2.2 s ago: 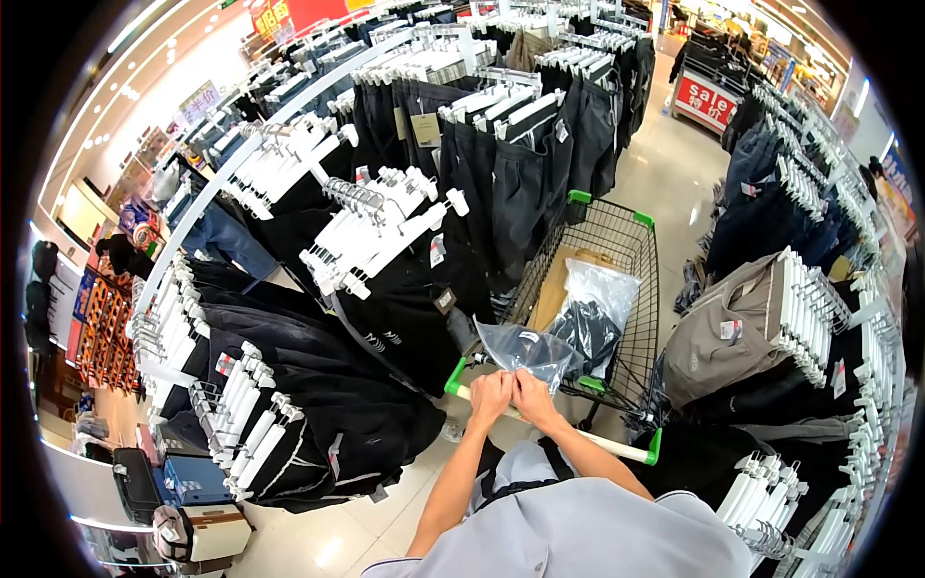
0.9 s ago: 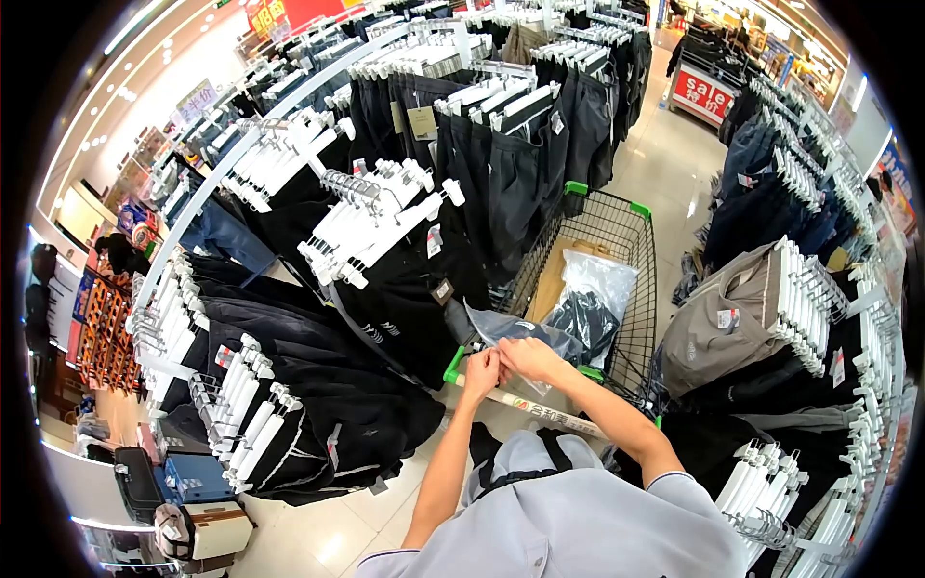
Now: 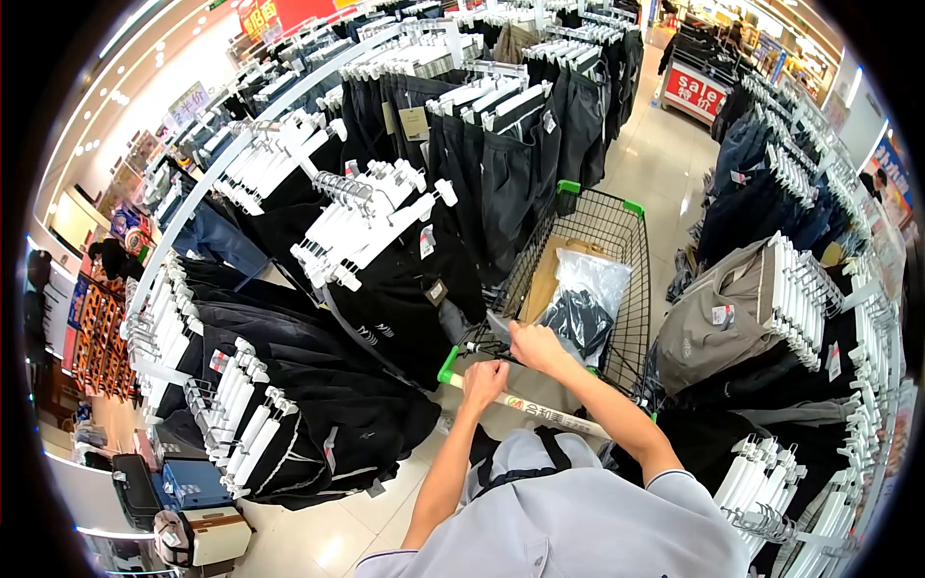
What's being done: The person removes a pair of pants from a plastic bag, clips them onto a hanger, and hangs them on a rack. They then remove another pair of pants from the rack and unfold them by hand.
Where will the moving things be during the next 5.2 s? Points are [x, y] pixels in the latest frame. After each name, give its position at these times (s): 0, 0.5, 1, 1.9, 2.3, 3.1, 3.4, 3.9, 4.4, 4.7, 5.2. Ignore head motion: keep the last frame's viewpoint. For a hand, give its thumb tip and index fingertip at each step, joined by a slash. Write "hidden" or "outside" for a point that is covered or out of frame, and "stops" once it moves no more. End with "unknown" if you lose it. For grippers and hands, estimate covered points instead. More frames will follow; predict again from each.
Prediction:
clear plastic bag: [535, 341] [547, 337] [558, 335] [553, 332] [550, 335] [552, 331] [551, 334] [548, 333] [553, 327] stops
right hand: [514, 341]/[519, 332] [565, 347]/[569, 339] [596, 352]/[599, 348] [576, 356]/[589, 320] [570, 358]/[581, 330] [560, 355]/[566, 321] [558, 348]/[556, 336] [554, 357]/[550, 328] [551, 363]/[565, 309] [551, 352]/[553, 321] [552, 362]/[562, 302]

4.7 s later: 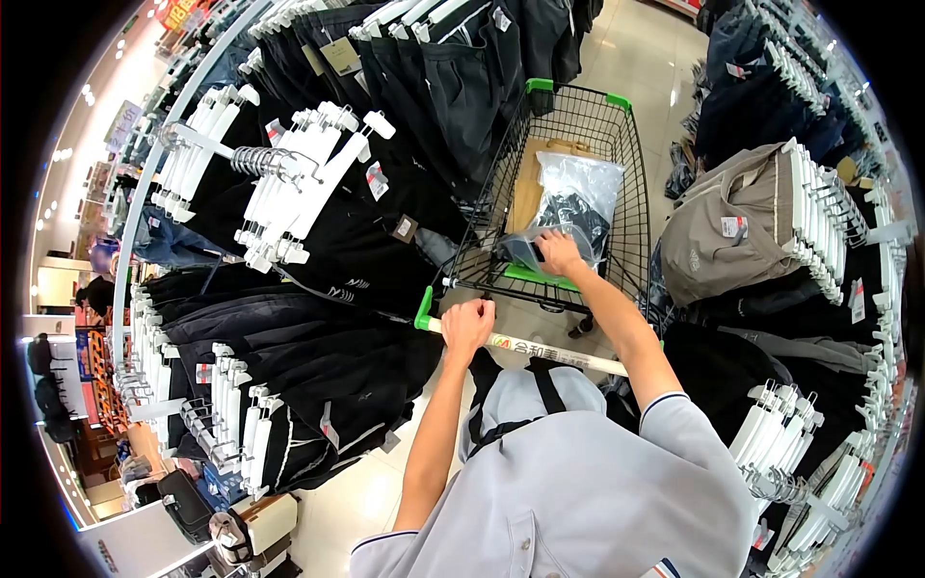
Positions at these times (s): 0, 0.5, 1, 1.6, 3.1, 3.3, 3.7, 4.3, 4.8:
clear plastic bag: [541, 250] [542, 245] [544, 245] [544, 253] [554, 264] [556, 265] [563, 259] [588, 247] [588, 305]
black pants with white stripes: [529, 251] [530, 248] [531, 248] [539, 255] [537, 252] [537, 252] [543, 246] [564, 243] [568, 299]
left hand: [487, 301]/[482, 310] [487, 301]/[481, 310] [487, 300]/[480, 312] [487, 302]/[483, 310] [487, 303]/[483, 313] [487, 301]/[482, 314] [491, 299]/[484, 312] [486, 233]/[480, 220] [492, 256]/[503, 268]
right hand: [541, 274]/[539, 239] [544, 288]/[546, 218] [547, 285]/[544, 220] [555, 291]/[564, 237] [543, 257]/[536, 232] [538, 249]/[532, 234] [547, 249]/[538, 232] [593, 257]/[592, 235] [628, 300]/[612, 300]

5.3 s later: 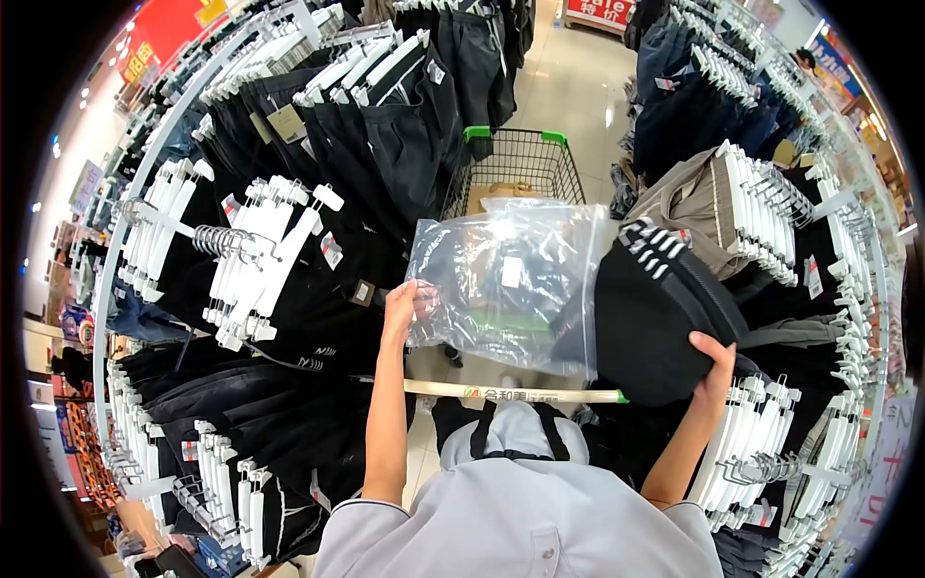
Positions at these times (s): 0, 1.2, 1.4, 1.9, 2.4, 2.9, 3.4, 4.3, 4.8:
clear plastic bag: [506, 286] [508, 220] stops
black pants with white stripes: [658, 315] [547, 333] [521, 350] [433, 415] [383, 488] [336, 451] [314, 569] [313, 573] outside
left hand: [416, 279]/[428, 284] [486, 301]/[496, 280] [472, 334]/[479, 315] [400, 428]/[413, 409] [368, 482]/[371, 455] [349, 513]/[360, 498] [317, 554]/[277, 541] outside [293, 577]/[273, 555]
right hand: [696, 337]/[702, 299] [592, 324]/[592, 288] [571, 300]/[548, 298] [455, 401]/[428, 385] [386, 465]/[374, 454] [301, 492]/[289, 478] [303, 566]/[294, 551] [265, 552]/[271, 553] outside

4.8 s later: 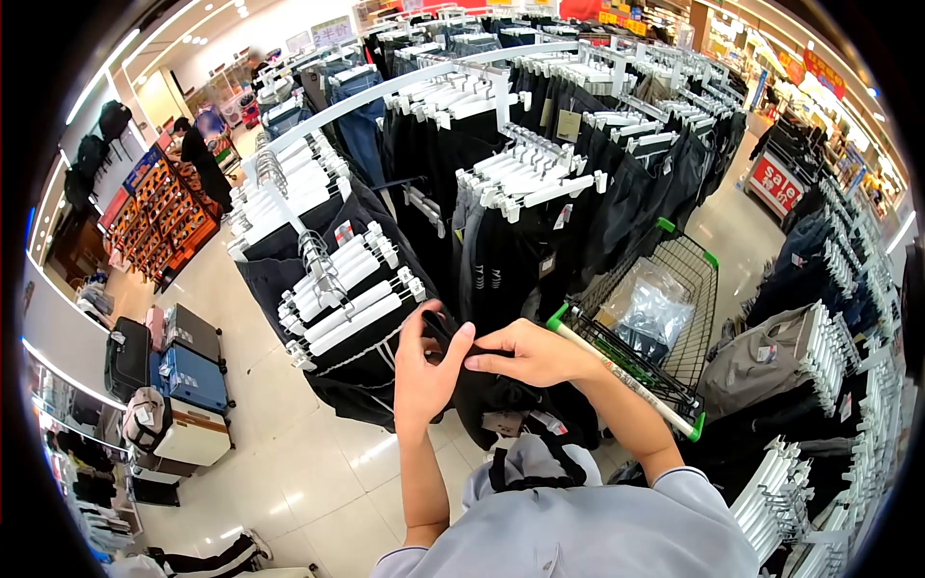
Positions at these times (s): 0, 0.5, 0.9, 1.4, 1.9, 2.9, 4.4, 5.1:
black pants with white stripes: [499, 390] [492, 393] [493, 397] [486, 395] [491, 385] [464, 315] [553, 329] [630, 305]
white clip hanger: [558, 192] [558, 192] [558, 192] [558, 192] [558, 192] [546, 199] [582, 303] [636, 300]
left hand: [469, 329]/[443, 310] [466, 348]/[464, 347] [471, 361]/[465, 353] [461, 359]/[461, 351] [441, 353]/[438, 341] [418, 323]/[416, 309] [538, 291]/[540, 288] [617, 273]/[611, 272]
right hand: [473, 366]/[480, 364] [496, 377]/[485, 373] [495, 380]/[489, 378] [492, 383]/[491, 386] [550, 394]/[537, 381] [566, 196]/[570, 175] [590, 326]/[606, 318] [648, 275]/[644, 257]

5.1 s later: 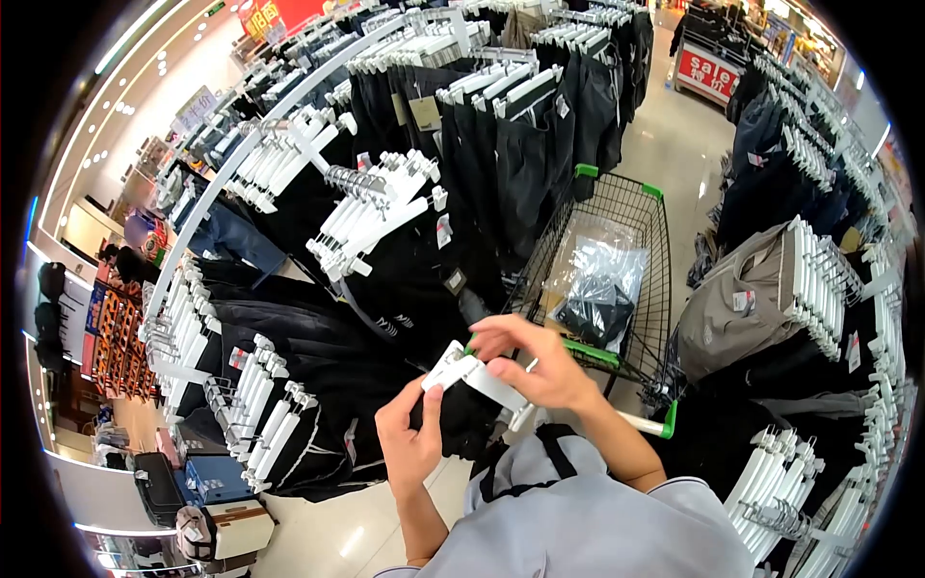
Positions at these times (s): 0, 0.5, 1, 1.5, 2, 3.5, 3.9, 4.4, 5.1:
black pants with white stripes: [465, 416] [467, 427] [460, 419] [444, 412] [455, 398] [442, 388] [443, 387] [466, 395] [472, 404]
white clip hanger: [491, 384] [505, 387] [506, 402] [449, 390] [460, 359] [455, 311] [436, 315] [431, 342] [421, 390]
left hand: [434, 385]/[434, 376] [422, 389]/[417, 388] [436, 377]/[421, 393] [431, 375]/[411, 387] [437, 352]/[422, 341] [354, 369]/[362, 361] [335, 380]/[343, 368] [323, 403]/[332, 396] [353, 417]/[350, 410]
right hand: [485, 365]/[478, 336] [449, 377]/[450, 369] [478, 377]/[490, 356] [444, 384]/[456, 361] [439, 375]/[452, 351] [515, 341]/[526, 325] [539, 329]/[545, 324] [544, 316]/[527, 300] [473, 369]/[467, 349]

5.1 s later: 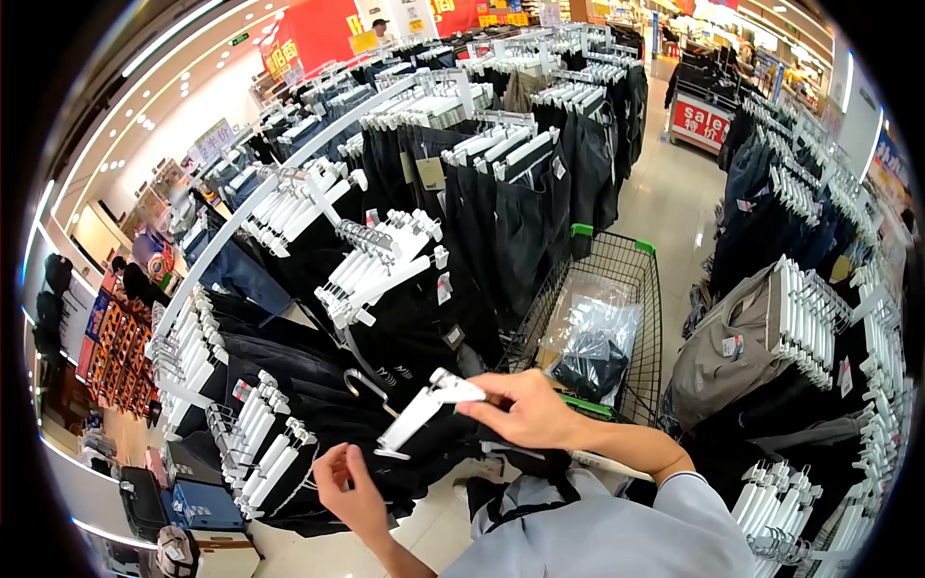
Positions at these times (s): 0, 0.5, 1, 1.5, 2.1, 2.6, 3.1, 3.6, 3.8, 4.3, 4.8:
black pants with white stripes: [462, 441] [455, 469] [482, 462] [485, 469] [489, 467] [495, 470] [502, 477] [485, 494] [488, 492] [477, 473] [481, 485]
white clip hanger: [416, 413] [422, 433] [439, 439] [442, 445] [441, 448] [450, 460] [462, 471] [451, 492] [444, 489] [428, 464] [435, 466]
left hand: [353, 449]/[350, 444] [426, 430]/[427, 409] [454, 426]/[445, 405] [474, 433]/[465, 408] [475, 435]/[466, 413] [470, 454]/[474, 435] [494, 454]/[493, 430] [481, 455]/[495, 444] [459, 445]/[469, 441] [467, 449]/[446, 435] [474, 452]/[460, 428]
right hand: [464, 409]/[460, 392] [450, 439]/[442, 426] [500, 438]/[488, 422] [499, 433]/[504, 420] [507, 427]/[507, 417] [504, 421]/[506, 410] [497, 431]/[504, 421] [504, 442]/[516, 429] [503, 437]/[511, 426] [495, 445]/[505, 434] [497, 445]/[505, 435]

